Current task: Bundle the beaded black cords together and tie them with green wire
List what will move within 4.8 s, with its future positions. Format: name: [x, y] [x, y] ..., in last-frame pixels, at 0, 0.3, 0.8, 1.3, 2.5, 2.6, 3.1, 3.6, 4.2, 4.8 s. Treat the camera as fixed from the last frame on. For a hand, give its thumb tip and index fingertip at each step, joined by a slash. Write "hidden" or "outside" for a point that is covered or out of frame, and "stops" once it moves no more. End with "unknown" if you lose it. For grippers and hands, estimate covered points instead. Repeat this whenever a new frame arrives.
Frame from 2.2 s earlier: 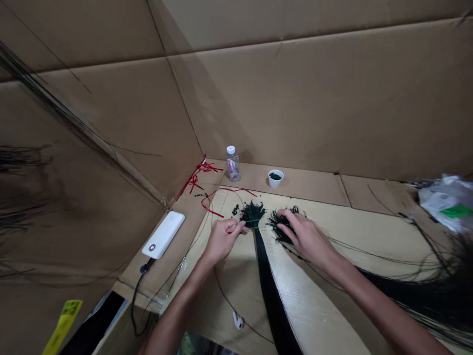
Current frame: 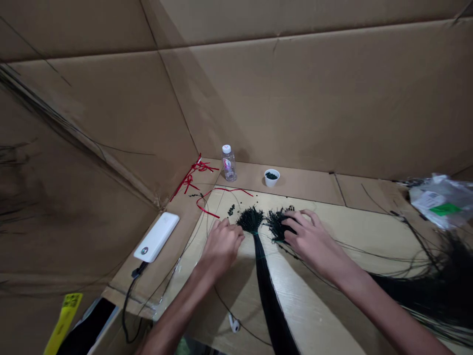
left hand: [244, 235]/[243, 241] [246, 226]/[241, 238] [242, 233]/[238, 240] [232, 247]/[229, 251] [258, 228]/[262, 229] [258, 228]/[260, 231] [249, 231]/[248, 240] [247, 234]/[238, 250] [248, 232]/[252, 236] [250, 230]/[245, 243]
right hand: [289, 233]/[287, 243] [276, 231]/[284, 240] [281, 228]/[282, 239] [285, 227]/[276, 229] [255, 228]/[259, 233] [255, 228]/[259, 235] [268, 231]/[265, 233] [274, 233]/[270, 233] [272, 233]/[265, 239] [267, 226]/[276, 240]

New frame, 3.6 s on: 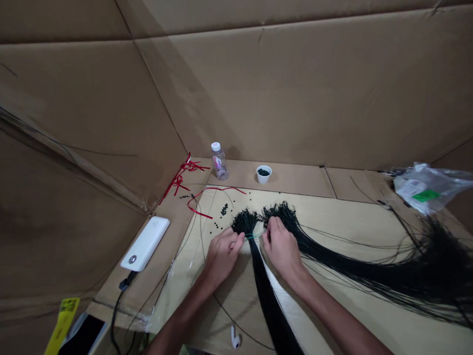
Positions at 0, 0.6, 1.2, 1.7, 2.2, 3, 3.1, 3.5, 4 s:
left hand: [242, 234]/[233, 251] [242, 232]/[247, 236] [244, 230]/[239, 244] [241, 234]/[237, 251] [239, 238]/[237, 251] [237, 237]/[235, 252] [236, 236]/[235, 251] [240, 243]/[238, 231] [241, 353]/[245, 350]
right hand: [269, 231]/[264, 231] [266, 231]/[260, 238] [261, 225]/[270, 238] [269, 227]/[271, 239] [270, 229]/[268, 238] [271, 227]/[267, 237] [271, 227]/[267, 236] [272, 225]/[272, 237] [269, 281]/[265, 280]

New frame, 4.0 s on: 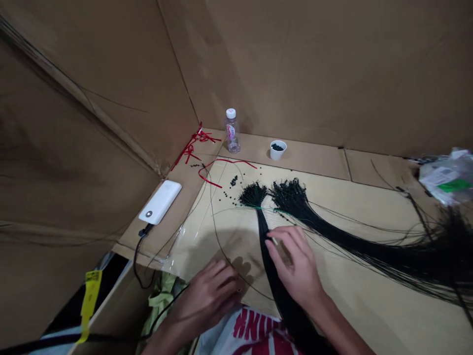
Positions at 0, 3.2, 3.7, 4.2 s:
bundle of beaded black cords: [263, 230] [264, 233] [270, 233] [294, 248]
green tie wire: [259, 208] [259, 208] [262, 207] [288, 226]
left hand: [239, 293]/[243, 291] [263, 212]/[259, 218] [268, 207]/[260, 216] [292, 225]/[284, 234]

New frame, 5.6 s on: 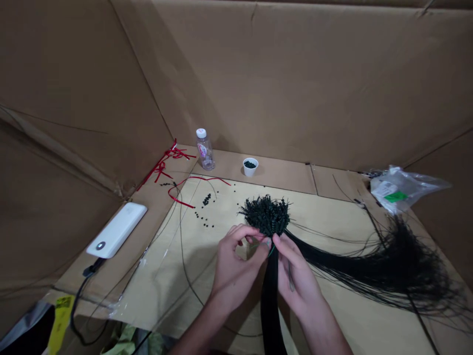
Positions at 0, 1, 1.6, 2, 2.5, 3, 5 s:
right hand: [272, 235]/[274, 235] [272, 237]/[275, 230] [275, 243]/[279, 239] [275, 244]/[281, 243] [273, 244]/[277, 238] unknown

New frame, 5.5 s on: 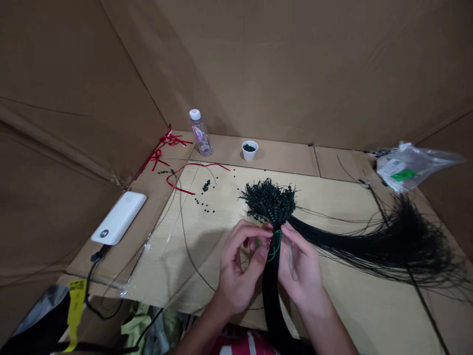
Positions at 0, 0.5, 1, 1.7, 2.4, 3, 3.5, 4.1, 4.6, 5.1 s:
bundle of beaded black cords: [273, 258] [283, 268] [309, 263] [311, 273] [296, 285] [297, 282] [290, 287] [319, 300] [312, 294] [309, 291]
green tie wire: [276, 236] [289, 248] [309, 265] [314, 271] [295, 271] [296, 274] [288, 274] [320, 284] [312, 277] [308, 275]
single black cord: [188, 252] [188, 252] [188, 252] [188, 252] [188, 252] [188, 252] [188, 252] [186, 259] [177, 273] [175, 272]
left hand: [267, 245]/[274, 239] [294, 274]/[296, 258] [316, 292]/[320, 279] [308, 287]/[315, 280] [287, 274]/[292, 273] [283, 269]/[285, 275] [277, 277]/[280, 279] [192, 245]/[186, 241] [177, 244]/[178, 247] [172, 241]/[177, 244]
right hand: [277, 230]/[279, 222] [290, 239]/[290, 233] [312, 258]/[316, 254] [311, 275]/[322, 266] [303, 267]/[300, 255] [303, 268]/[298, 253] [299, 266]/[293, 249] [327, 277]/[320, 269] [317, 274]/[312, 265] [312, 273]/[308, 262]

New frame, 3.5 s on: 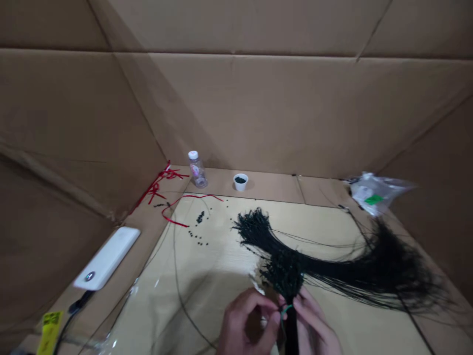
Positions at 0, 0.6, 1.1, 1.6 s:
bundle of beaded black cords: [290, 323] [320, 338] [315, 334] [311, 329]
green tie wire: [287, 309] [319, 318] [313, 312] [307, 310]
single black cord: [178, 289] [184, 296] [174, 314] [173, 313]
left hand: [275, 312]/[279, 315] [190, 281]/[184, 278] [175, 282]/[175, 285] [170, 278]/[174, 282]
right hand: [297, 299]/[291, 281] [323, 309]/[318, 301] [316, 307]/[312, 298] [311, 306]/[307, 295]

